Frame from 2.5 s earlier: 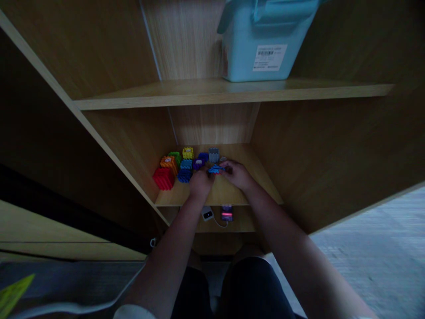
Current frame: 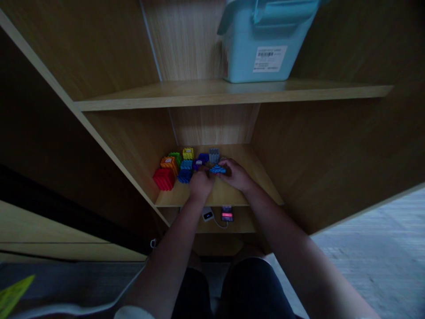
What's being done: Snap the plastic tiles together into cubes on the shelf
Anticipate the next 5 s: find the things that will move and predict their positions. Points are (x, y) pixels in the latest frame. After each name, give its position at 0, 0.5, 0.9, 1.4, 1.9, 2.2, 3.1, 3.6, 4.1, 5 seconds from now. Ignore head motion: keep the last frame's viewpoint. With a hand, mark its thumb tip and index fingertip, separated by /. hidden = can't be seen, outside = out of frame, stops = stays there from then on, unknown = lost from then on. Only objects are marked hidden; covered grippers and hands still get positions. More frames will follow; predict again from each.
left hand: (210, 173)/(208, 170) (210, 173)/(208, 170) (210, 173)/(208, 171) (209, 173)/(208, 171) (210, 173)/(209, 170) (206, 169)/(209, 170) (224, 173)/(223, 173) (223, 173)/(221, 174) (222, 172)/(219, 176) (222, 172)/(218, 170)
right hand: (219, 174)/(219, 167) (218, 176)/(216, 169) (217, 176)/(215, 170) (215, 177)/(214, 172) (215, 174)/(214, 172) (215, 173)/(215, 172) (226, 166)/(219, 169) (225, 165)/(219, 170) (224, 164)/(220, 165) (221, 171)/(221, 169)

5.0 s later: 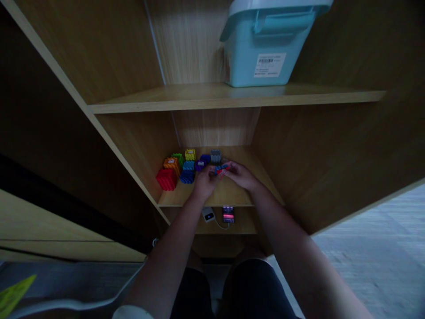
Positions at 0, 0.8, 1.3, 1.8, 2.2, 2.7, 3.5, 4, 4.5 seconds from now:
blue and red joined tiles: (220, 169) (224, 175) (224, 175) (224, 173) (223, 172) (222, 172) (226, 175) (226, 176) (227, 172)
left hand: (223, 173)/(219, 171) (220, 178)/(219, 173) (217, 179)/(218, 172) (218, 179)/(219, 172) (217, 181)/(219, 171) (217, 181)/(218, 172) (220, 179)/(222, 171) (220, 180)/(223, 170) (215, 175)/(219, 171)

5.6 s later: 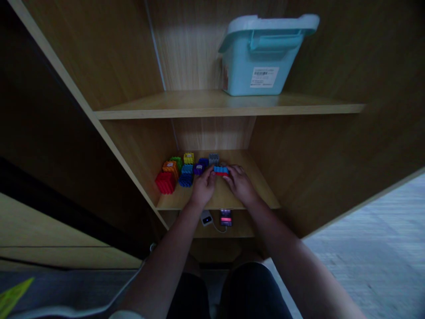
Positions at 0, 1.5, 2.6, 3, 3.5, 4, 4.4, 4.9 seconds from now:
blue and red joined tiles: (221, 171) (223, 174) (228, 170) (237, 167) (238, 163) (234, 158) (229, 158) (223, 166)
left hand: (213, 174)/(215, 166) (218, 176)/(217, 170) (215, 175)/(217, 170) (218, 179)/(221, 181) (221, 185)/(224, 185) stops
right hand: (224, 177)/(222, 168) (224, 178)/(223, 177) (232, 171)/(229, 174) (239, 166)/(238, 170) (236, 165)/(237, 168) (232, 159)/(236, 159) (228, 160)/(232, 158) (220, 163)/(223, 154)

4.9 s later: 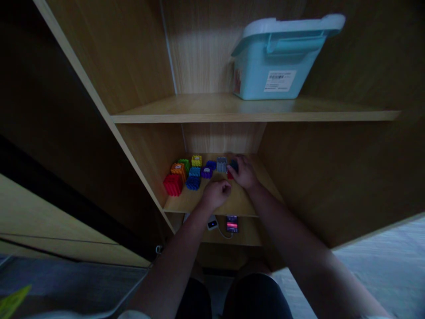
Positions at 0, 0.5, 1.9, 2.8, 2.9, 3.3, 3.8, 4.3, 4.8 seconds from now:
gray tile stack: (222, 164) (224, 166) (232, 162) (240, 164) (240, 164) hidden hidden hidden hidden
purple tile stack: (207, 172) (207, 172) (211, 172) (217, 173) (219, 172) (235, 159) (246, 166) hidden hidden
light blue tile stack: (195, 172) (195, 172) (195, 172) (195, 171) (195, 171) (218, 167) (221, 169) (224, 171) (228, 173)
dark blue tile stack: (193, 183) (193, 183) (193, 183) (205, 176) (206, 175) (212, 172) (221, 170) (222, 165) (235, 162)
yellow tile stack: (197, 160) (197, 160) (197, 160) (197, 160) (197, 160) (197, 160) (202, 156) (205, 159) (222, 163)
left hand: (229, 189)/(232, 189) (229, 189)/(232, 189) (226, 185)/(224, 173) (210, 182)/(203, 173) (211, 181)/(205, 171) (220, 181)/(225, 172) (208, 168)/(206, 158) (208, 165)/(204, 158) (221, 168)/(217, 159)
right hand: (229, 166)/(231, 157) (221, 173)/(220, 162) (238, 156)/(239, 151) (214, 177)/(214, 172) (217, 172)/(217, 167) (234, 158)/(235, 152) (216, 177)/(216, 163) (223, 169)/(222, 166) (239, 160)/(241, 149)

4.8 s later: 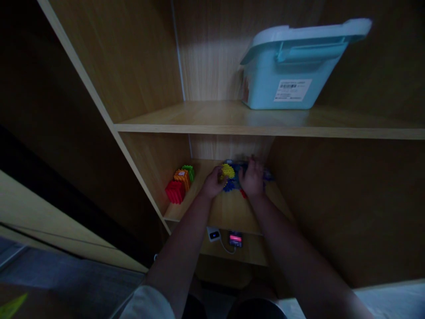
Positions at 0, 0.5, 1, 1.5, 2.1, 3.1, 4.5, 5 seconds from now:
dark blue tile stack: (240, 173) (263, 180) stops
yellow tile stack: (227, 172) (224, 174) (244, 160) (248, 166) (248, 166) (248, 166) hidden hidden
green tile stack: (189, 171) (189, 171) (189, 171) (189, 171) (187, 170) (215, 158) (258, 159) (258, 159)
orange tile stack: (183, 177) (183, 177) (183, 177) (183, 177) (180, 176) (205, 165) (253, 173) (260, 168)
red tile stack: (175, 191) (175, 191) (175, 191) (175, 191) (176, 190) hidden (235, 170) (235, 170)
left hand: (226, 177)/(223, 167) (219, 172)/(220, 173) (225, 178)/(222, 171) (217, 177)/(221, 173) (186, 207)/(169, 194) unknown
right hand: (245, 169)/(248, 158) (223, 178)/(224, 168) (242, 164)/(246, 155) (223, 175)/(223, 166) (182, 177)/(190, 162) (210, 159)/(214, 156) (224, 206)/(234, 182) (239, 182)/(252, 164)

